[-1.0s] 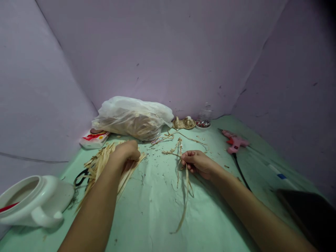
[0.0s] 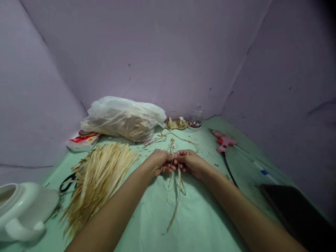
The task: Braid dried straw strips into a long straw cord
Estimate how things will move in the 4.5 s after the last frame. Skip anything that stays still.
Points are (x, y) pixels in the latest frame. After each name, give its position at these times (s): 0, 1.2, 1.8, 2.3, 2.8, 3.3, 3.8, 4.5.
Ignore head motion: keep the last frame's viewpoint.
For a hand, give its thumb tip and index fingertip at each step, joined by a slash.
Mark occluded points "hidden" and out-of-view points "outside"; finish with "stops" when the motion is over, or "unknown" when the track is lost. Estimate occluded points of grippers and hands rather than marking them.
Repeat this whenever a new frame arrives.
dried straw strip: hidden hidden hidden hidden hidden (142, 175) (161, 195) (185, 209)
left hand: (175, 159)/(176, 161) (177, 159)/(174, 160) (176, 161)/(174, 161) (175, 162)/(174, 162) (175, 162)/(175, 162) (152, 155)/(152, 157) (168, 163)/(166, 167) (176, 165)/(174, 167)
right hand: (173, 159)/(175, 159) (177, 160)/(176, 160) (181, 166)/(178, 168) (186, 166)/(184, 169) (177, 161)/(178, 161) (175, 161)/(177, 162) stops

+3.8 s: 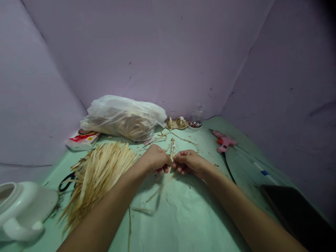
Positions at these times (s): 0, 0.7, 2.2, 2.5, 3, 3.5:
dried straw strip: (161, 195) (185, 209) (196, 207) (194, 206) (198, 207) hidden
left hand: (168, 163)/(167, 167) (176, 165)/(174, 167) (171, 159)/(175, 161) (174, 158)/(172, 161) (176, 162)/(175, 161) (175, 162)/(168, 160)
right hand: (174, 160)/(174, 162) (175, 161)/(175, 161) (176, 160)/(177, 160) (175, 160)/(176, 160) (179, 160)/(179, 164) (178, 167)/(177, 168)

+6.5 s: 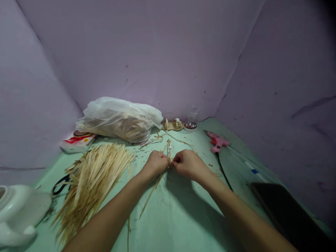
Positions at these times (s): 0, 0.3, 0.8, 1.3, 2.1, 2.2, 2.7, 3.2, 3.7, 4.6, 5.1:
left hand: (168, 165)/(169, 166) (168, 165)/(165, 164) (170, 166)/(167, 165) (166, 167)/(166, 169) (165, 159)/(166, 161) (169, 165)/(172, 165) (168, 167)/(166, 168) (168, 168)/(166, 168) (168, 169)/(168, 169) (166, 169)/(165, 170) (172, 176)/(172, 180)
right hand: (175, 165)/(174, 167) (172, 168)/(171, 170) (178, 159)/(174, 159) (171, 165)/(171, 165) (170, 163)/(173, 166) (170, 162)/(172, 164) (172, 166)/(170, 166) (171, 171)/(171, 174) (176, 166)/(175, 170) (170, 167)/(173, 169) (172, 169)/(176, 172)

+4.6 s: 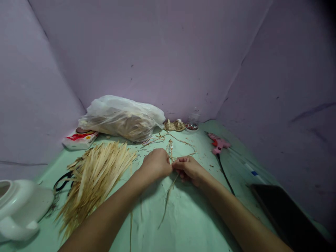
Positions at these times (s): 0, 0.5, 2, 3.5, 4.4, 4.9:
dried straw strip: (131, 220) (131, 220) (115, 207) hidden hidden (128, 208)
left hand: (169, 169)/(168, 169) (175, 175)/(175, 179) (130, 161)/(130, 161) (172, 168)/(169, 166) (170, 169)/(170, 169) (155, 157)/(154, 159)
right hand: (173, 167)/(176, 169) (174, 168)/(178, 171) (173, 168)/(175, 170) (178, 173)/(177, 175) (172, 167)/(172, 169) (172, 168)/(174, 170)

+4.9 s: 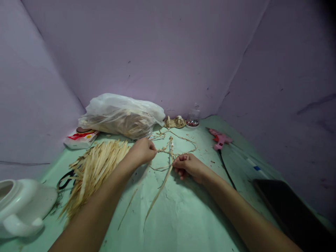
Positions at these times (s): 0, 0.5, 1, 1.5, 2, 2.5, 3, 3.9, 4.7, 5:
dried straw strip: (129, 204) (143, 186) (170, 206) (184, 209) (184, 208) (193, 209) (194, 210) hidden hidden hidden
left hand: (155, 154)/(155, 156) (159, 160)/(157, 162) (171, 172)/(170, 174) (165, 164)/(166, 164) (173, 170)/(172, 173) (170, 165)/(172, 165) (175, 164)/(172, 165) stops
right hand: (172, 165)/(175, 166) (172, 165)/(174, 167) (174, 166)/(174, 166) (173, 165)/(174, 166) (175, 165)/(174, 165) (175, 164)/(176, 165) (174, 164)/(177, 166) (178, 167)/(178, 166) (180, 184)/(178, 187) (177, 164)/(176, 164)

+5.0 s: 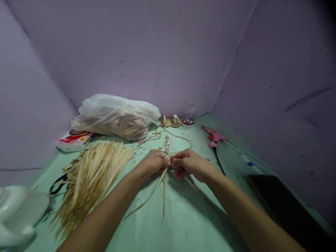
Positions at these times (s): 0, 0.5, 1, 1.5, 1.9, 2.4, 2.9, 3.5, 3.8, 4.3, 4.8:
left hand: (170, 165)/(168, 165) (164, 168)/(165, 171) (178, 182)/(174, 180) (172, 171)/(175, 172) (170, 171)/(168, 171) unknown
right hand: (172, 163)/(171, 163) (170, 165)/(171, 167) (171, 168)/(172, 169) (170, 166)/(171, 168) (173, 169)/(172, 170) (175, 172)/(174, 174) (178, 172)/(179, 177) (172, 170)/(172, 170) (172, 170)/(171, 170) (173, 168)/(173, 170) (171, 165)/(174, 170)

